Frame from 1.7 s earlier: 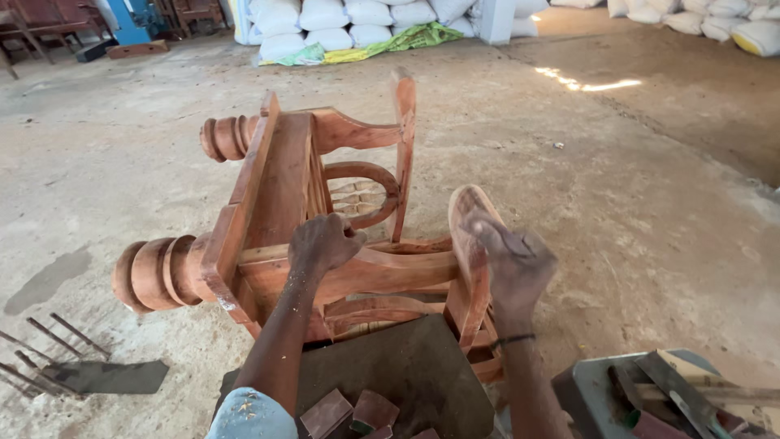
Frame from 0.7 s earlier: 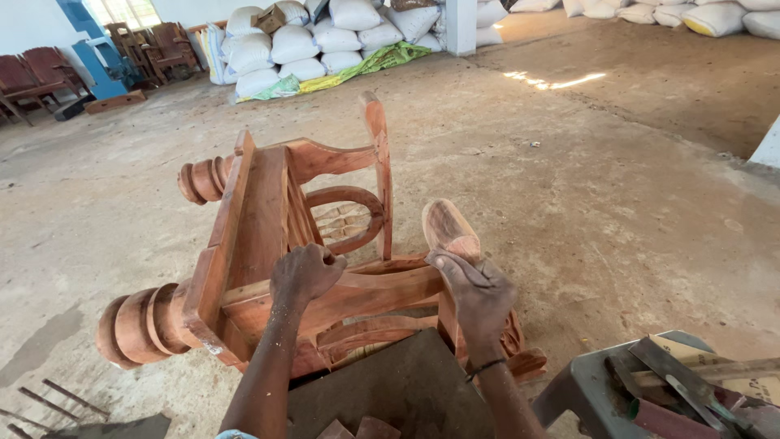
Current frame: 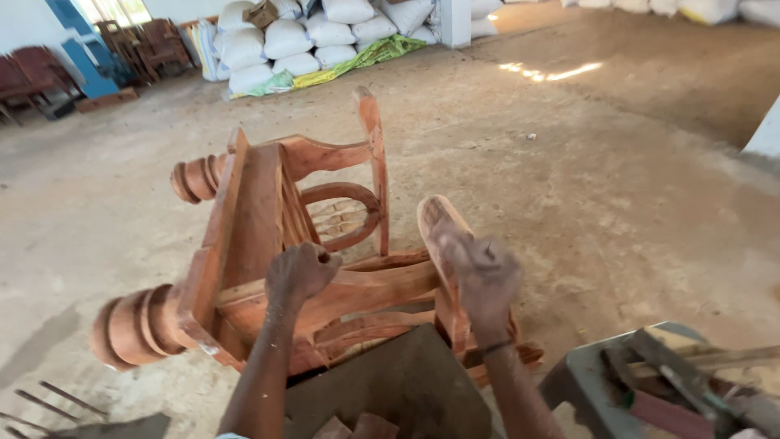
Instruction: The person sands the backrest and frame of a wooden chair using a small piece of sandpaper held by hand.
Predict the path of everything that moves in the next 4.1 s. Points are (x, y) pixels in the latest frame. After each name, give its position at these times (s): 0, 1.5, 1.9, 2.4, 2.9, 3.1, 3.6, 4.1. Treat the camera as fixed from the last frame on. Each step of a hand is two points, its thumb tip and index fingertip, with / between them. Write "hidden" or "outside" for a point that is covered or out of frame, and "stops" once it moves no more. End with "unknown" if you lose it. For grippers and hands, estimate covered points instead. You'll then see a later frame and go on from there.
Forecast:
small folded piece of sandpaper: (446, 234) (455, 296) (458, 255) (446, 237) (453, 254) (454, 228) (457, 246) (466, 233)
right hand: (453, 242)/(460, 266) (456, 277)/(461, 295) (456, 254)/(456, 269) (453, 247)/(462, 276) (478, 245)/(477, 267) (462, 236)/(471, 271) (472, 238)/(479, 254) (471, 237)/(481, 263)

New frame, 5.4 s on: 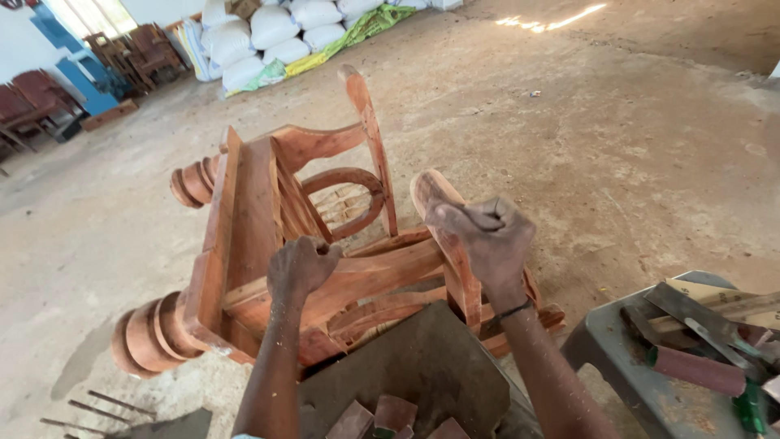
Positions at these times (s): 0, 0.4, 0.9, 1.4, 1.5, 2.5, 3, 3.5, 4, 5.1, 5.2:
small folded piece of sandpaper: (444, 212) (439, 217) (448, 206) (452, 215) (451, 218) (456, 195) (466, 214) (450, 201) (452, 198) (466, 227) (472, 248)
right hand: (449, 204)/(462, 222) (441, 214)/(464, 236) (457, 200)/(480, 229) (458, 200)/(479, 222) (457, 203)/(484, 227) (463, 193)/(488, 204) (462, 197)/(482, 209) (459, 197)/(475, 201) (458, 195)/(471, 198) (479, 220)/(485, 229) (479, 235)/(482, 241)

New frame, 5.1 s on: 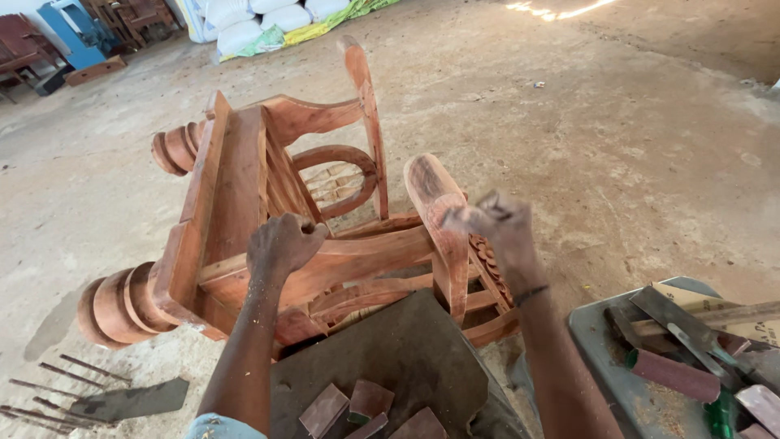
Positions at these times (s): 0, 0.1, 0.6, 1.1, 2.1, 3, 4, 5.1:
small folded piece of sandpaper: (456, 217) (460, 239) (460, 222) (476, 222) (428, 186) (414, 189) (444, 179) (453, 183)
left hand: (320, 233)/(309, 237) (320, 235)/(308, 239) (317, 230)/(306, 233) (317, 228)/(310, 234) (315, 220)/(299, 223) stops
right hand: (469, 211)/(475, 221) (468, 227)/(471, 232) (464, 206)/(475, 219) (480, 211)/(489, 229) (455, 205)/(421, 172) (438, 213)/(406, 197) (469, 209)/(436, 169) (470, 208)/(448, 167)

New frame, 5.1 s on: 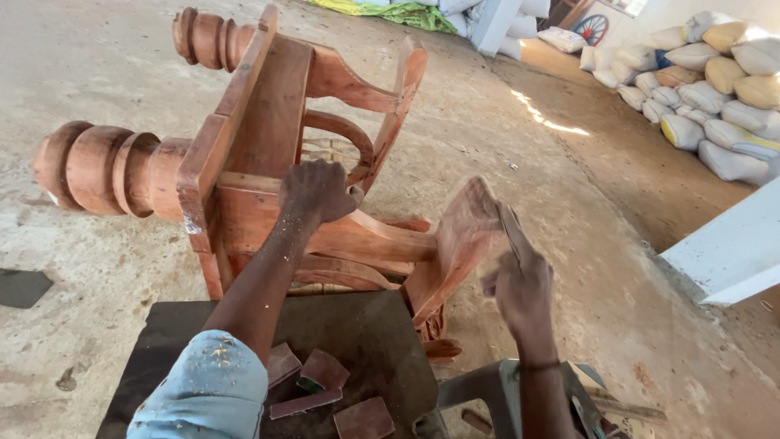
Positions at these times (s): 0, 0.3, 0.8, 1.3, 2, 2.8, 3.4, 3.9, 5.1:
small folded piece of sandpaper: (506, 219) (503, 207) (504, 218) (507, 224) (504, 243) (485, 272) (457, 261) (478, 216) (487, 233)
left hand: (354, 186)/(331, 182) (359, 184)/(336, 180) (357, 189)/(334, 185) (350, 195)/(336, 186) (356, 199)/(333, 192) (355, 197)/(334, 195) (456, 275)/(461, 263) (473, 258)/(478, 217) (490, 262)/(490, 224)
right hand: (512, 248)/(507, 204) (512, 232)/(507, 196) (512, 237)/(507, 200) (506, 234)/(503, 201) (510, 260)/(509, 226) (482, 287)/(475, 271) (487, 263)/(485, 244) (505, 156)/(454, 172) (523, 173)/(468, 183)

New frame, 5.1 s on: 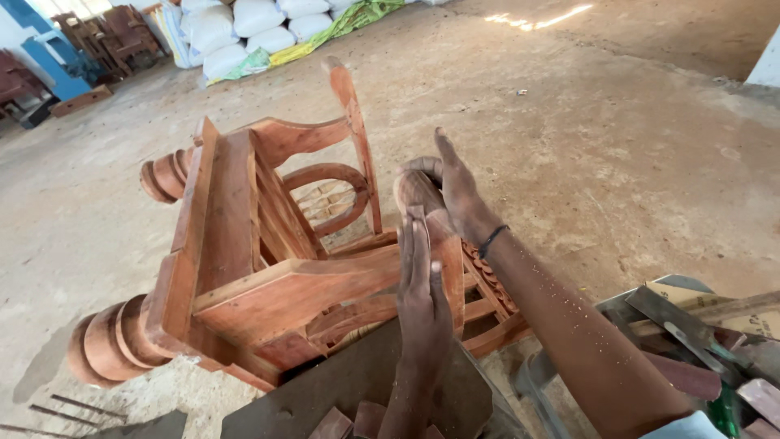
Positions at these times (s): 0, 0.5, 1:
small folded piece of sandpaper: (417, 221) (430, 188) (424, 194)
left hand: (432, 248)/(418, 208) (434, 234)/(433, 194) (424, 240)/(422, 199)
right hand: (443, 128)/(404, 168) (450, 126)/(404, 167) (461, 128)/(404, 165)

